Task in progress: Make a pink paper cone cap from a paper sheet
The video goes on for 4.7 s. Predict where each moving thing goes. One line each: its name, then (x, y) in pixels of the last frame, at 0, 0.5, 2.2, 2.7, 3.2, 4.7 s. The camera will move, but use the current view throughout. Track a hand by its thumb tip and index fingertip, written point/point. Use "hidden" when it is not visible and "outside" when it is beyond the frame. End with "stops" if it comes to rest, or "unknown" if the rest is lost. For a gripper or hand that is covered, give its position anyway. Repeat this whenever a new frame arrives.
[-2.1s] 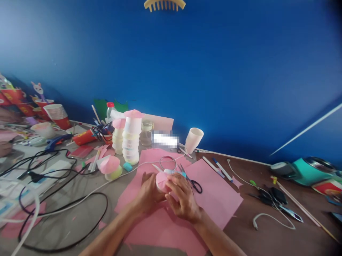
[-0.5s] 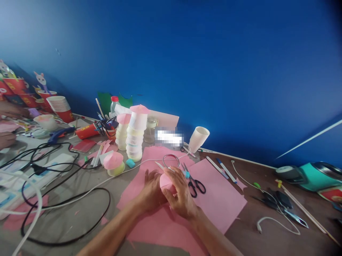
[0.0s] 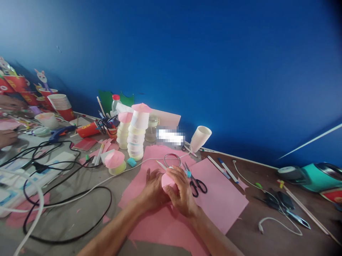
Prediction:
small cup with pink paper cone cap: (168, 181) (167, 181) (157, 168) (159, 171) (161, 174) (168, 179)
white marker with yellow end: (162, 165) (162, 165) hidden hidden hidden (197, 161)
left hand: (168, 192)/(171, 179) (170, 193)/(172, 179) (162, 173)/(158, 175) unknown
right hand: (167, 185)/(165, 173) (167, 184)/(166, 171) (173, 180)/(172, 179) (170, 182)/(169, 181) (173, 180)/(172, 183) (214, 168)/(206, 164)

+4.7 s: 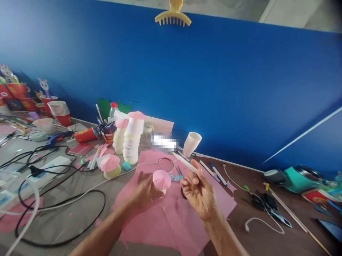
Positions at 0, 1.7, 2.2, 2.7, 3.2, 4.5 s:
white marker with yellow end: (186, 164) (176, 189) (179, 187) (176, 187) (175, 187) (181, 199)
right hand: (198, 169)/(193, 165) (171, 192)/(173, 176) (171, 191)/(176, 174) (170, 189)/(173, 175) (169, 190)/(172, 174) (177, 198)/(168, 188)

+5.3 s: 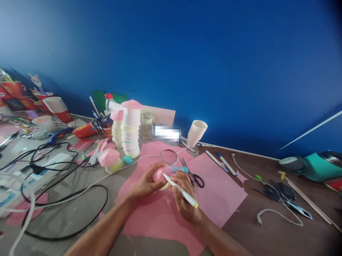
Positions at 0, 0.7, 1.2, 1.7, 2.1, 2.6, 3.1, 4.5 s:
right hand: (176, 185)/(170, 183) (179, 183)/(173, 183) (178, 182)/(172, 179) (179, 183)/(172, 184) (176, 184)/(169, 183) (177, 185)/(170, 186) (180, 186)/(174, 187) (178, 188)/(172, 190)

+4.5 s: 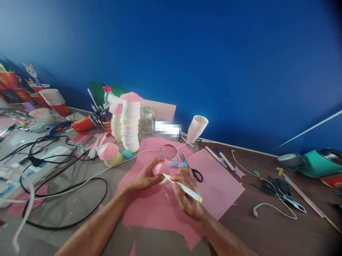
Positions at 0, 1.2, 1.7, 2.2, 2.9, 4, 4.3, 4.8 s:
white marker with yellow end: (183, 188) (183, 187) (183, 187) (183, 188) (182, 180) (179, 175) (176, 176) (190, 192)
left hand: (164, 175)/(164, 161) (165, 175)/(165, 160) (164, 175)/(164, 160) (165, 175)/(165, 160) (167, 175)/(166, 161) (160, 180)/(161, 154) stops
right hand: (177, 182)/(172, 183) (177, 182)/(171, 181) (177, 181)/(171, 181) (177, 182)/(171, 183) (175, 178)/(172, 163) (168, 179)/(174, 159) (169, 178)/(172, 161) (182, 185)/(178, 173)

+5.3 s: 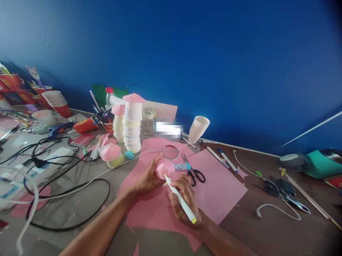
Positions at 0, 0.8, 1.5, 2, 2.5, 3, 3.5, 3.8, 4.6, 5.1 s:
small cup with pink paper cone cap: (165, 170) (165, 170) (165, 170) (165, 171) (165, 170) (162, 169) (161, 167) (159, 164) (165, 170) (167, 171)
white marker with yellow end: (181, 199) (179, 197) (178, 201) (185, 188) (185, 179) (185, 177) (181, 171) (194, 167) (198, 164) (195, 165)
blue glue stick: (182, 167) (182, 167) (182, 167) (182, 167) (182, 167) (182, 167) (179, 169) (192, 160) (198, 158) (196, 161)
left hand: (164, 179)/(161, 155) (165, 179)/(162, 155) (165, 179)/(162, 156) (167, 178)/(162, 155) (163, 175)/(157, 152) (167, 176)/(158, 153) (162, 173)/(153, 148) (159, 168)/(151, 146) (166, 178)/(161, 153) (168, 179)/(163, 153)
right hand: (173, 192)/(171, 187) (173, 189)/(169, 185) (170, 193)/(167, 189) (179, 185)/(178, 170) (179, 177)/(180, 166) (179, 175)/(181, 163) (182, 177)/(177, 163) (190, 165)/(189, 155) (195, 161)/(196, 153) (193, 163)/(193, 156)

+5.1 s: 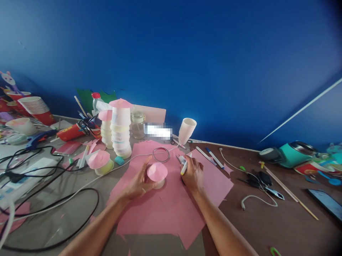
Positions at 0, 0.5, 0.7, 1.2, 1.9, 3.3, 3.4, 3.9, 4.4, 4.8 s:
white marker with yellow end: (185, 166) (182, 172) (176, 175) (178, 176) (169, 192) (176, 188) (176, 187) stops
blue glue stick: (185, 161) (204, 157) stops
left hand: (159, 182)/(153, 156) (158, 180)/(152, 157) (156, 178)/(149, 156) (159, 181)/(150, 157) (160, 184)/(155, 161) (159, 178)/(158, 164) stops
right hand: (184, 164)/(183, 157) (177, 168)/(178, 158) (171, 172)/(171, 163) (174, 173)/(173, 164) (163, 190)/(158, 177) (172, 183)/(166, 180) stops

